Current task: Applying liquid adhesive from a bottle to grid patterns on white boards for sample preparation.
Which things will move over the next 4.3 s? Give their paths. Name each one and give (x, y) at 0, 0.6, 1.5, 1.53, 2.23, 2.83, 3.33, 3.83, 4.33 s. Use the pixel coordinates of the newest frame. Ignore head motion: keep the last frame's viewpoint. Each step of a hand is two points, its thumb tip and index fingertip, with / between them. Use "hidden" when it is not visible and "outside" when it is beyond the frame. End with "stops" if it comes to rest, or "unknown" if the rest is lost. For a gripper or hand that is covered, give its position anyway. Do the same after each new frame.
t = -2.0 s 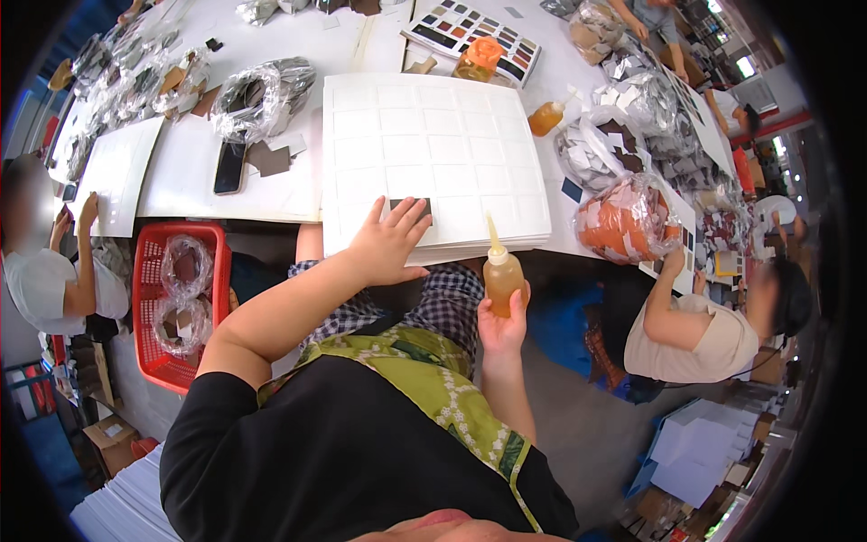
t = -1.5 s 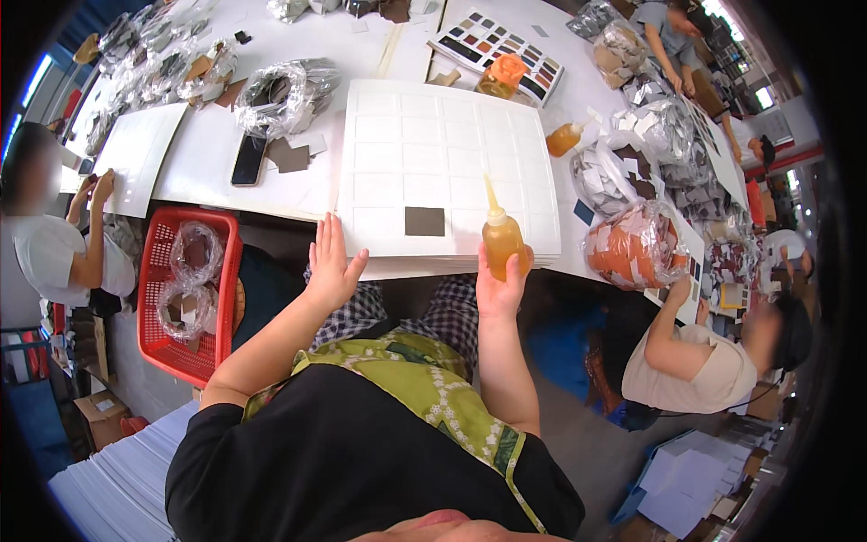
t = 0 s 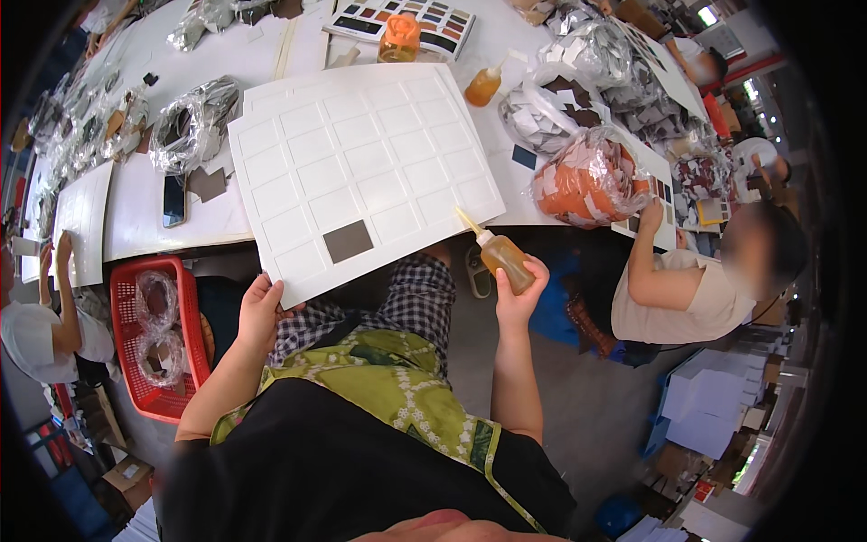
amber glue squeeze bottle: (505, 260) (492, 249) (474, 215) (470, 216) (458, 257) (434, 310) (427, 292) (410, 276) (390, 272)
left hand: (278, 280)/(287, 276) (277, 280)/(286, 276) (280, 281)/(288, 278) (280, 282)/(288, 278) (317, 284)/(330, 285) (333, 293)/(345, 286) (335, 292)/(348, 287) (338, 293)/(351, 287) (343, 294)/(354, 282)
right hand: (498, 272)/(526, 264) (486, 259)/(514, 250) (471, 224)/(496, 213) (467, 226)/(491, 214) (481, 258)/(462, 242) (429, 323)/(460, 309) (423, 308)/(455, 293) (406, 291)/(431, 276) (391, 287)/(413, 267)

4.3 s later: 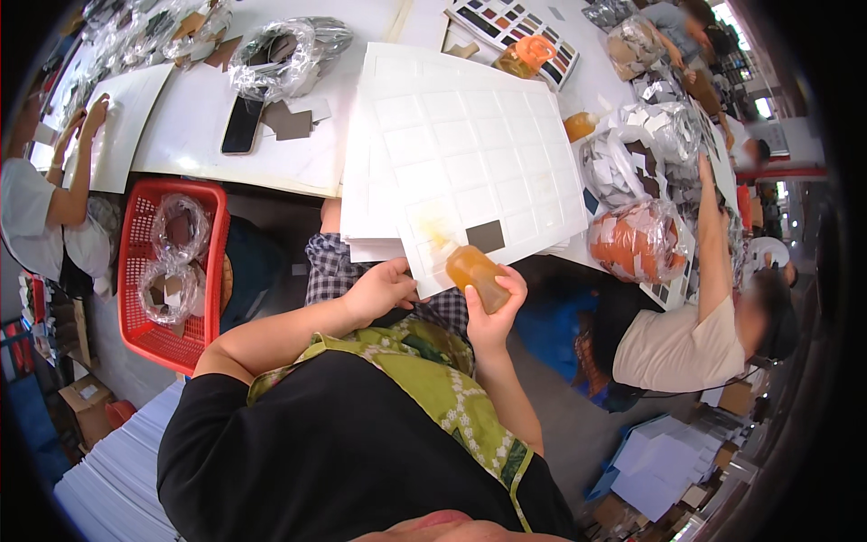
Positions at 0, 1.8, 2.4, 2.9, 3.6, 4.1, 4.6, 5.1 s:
amber glue squeeze bottle: (475, 275) (457, 187) (461, 153) (506, 148) (490, 168) (497, 187) (502, 203) (510, 227)
right hand: (470, 288)/(501, 277) (454, 196)/(482, 188) (455, 160)/(484, 151) (502, 152)/(525, 149) (489, 174)/(516, 165) (490, 195)/(519, 185) (495, 212)/(522, 202) (497, 238)/(527, 229)

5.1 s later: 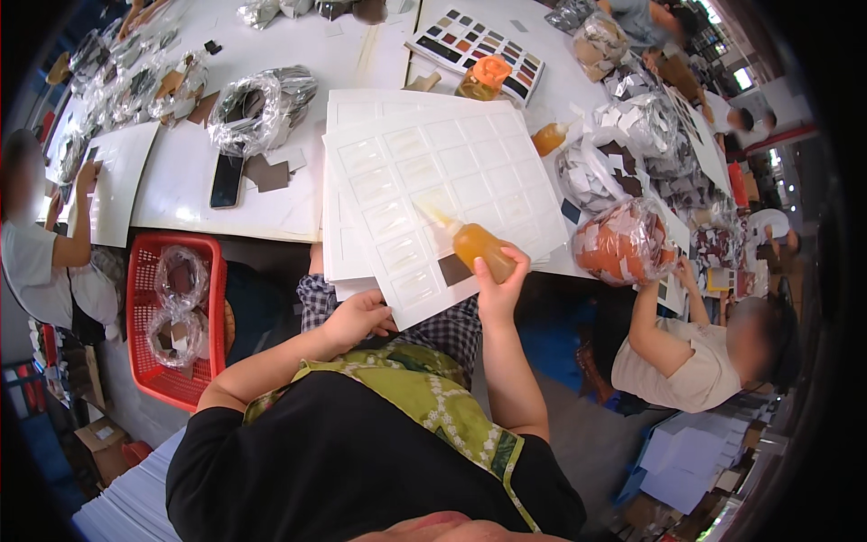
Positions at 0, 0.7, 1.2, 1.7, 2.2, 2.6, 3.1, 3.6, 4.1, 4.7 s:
amber glue squeeze bottle: (482, 251) (499, 279) (487, 292) (531, 301) (518, 295) (520, 274) (509, 259) (512, 235) (512, 209) (500, 196)
left hand: (390, 310)/(401, 303) (384, 307)/(394, 304) (377, 302)/(386, 303) (354, 287)/(365, 289) (359, 289)/(369, 291) stops
right hand: (472, 263)/(499, 250) (493, 289)/(520, 282) (488, 302)/(512, 291) (525, 311)/(549, 307) (514, 303)/(538, 297) (514, 282)/(540, 277) (505, 268)/(529, 258) (508, 242)/(530, 235) (510, 214)/(529, 211) (500, 200)/(523, 194)

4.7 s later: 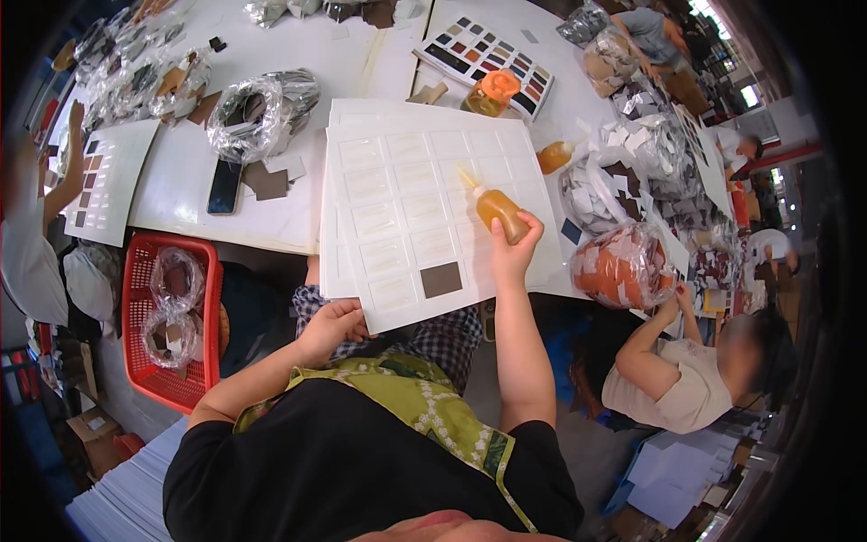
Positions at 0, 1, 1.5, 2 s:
amber glue squeeze bottle: (501, 214) (483, 182) (518, 216) (528, 249)
white grid board with brown swatch: (440, 211) (442, 212) (410, 185) (208, 116)
left hand: (361, 310)/(373, 314) (372, 320)/(384, 317) (308, 271)/(323, 251) (130, 204)/(132, 195)
right hand: (500, 219)/(524, 214) (481, 186)/(502, 179) (544, 223)/(517, 192) (548, 260)/(535, 233)

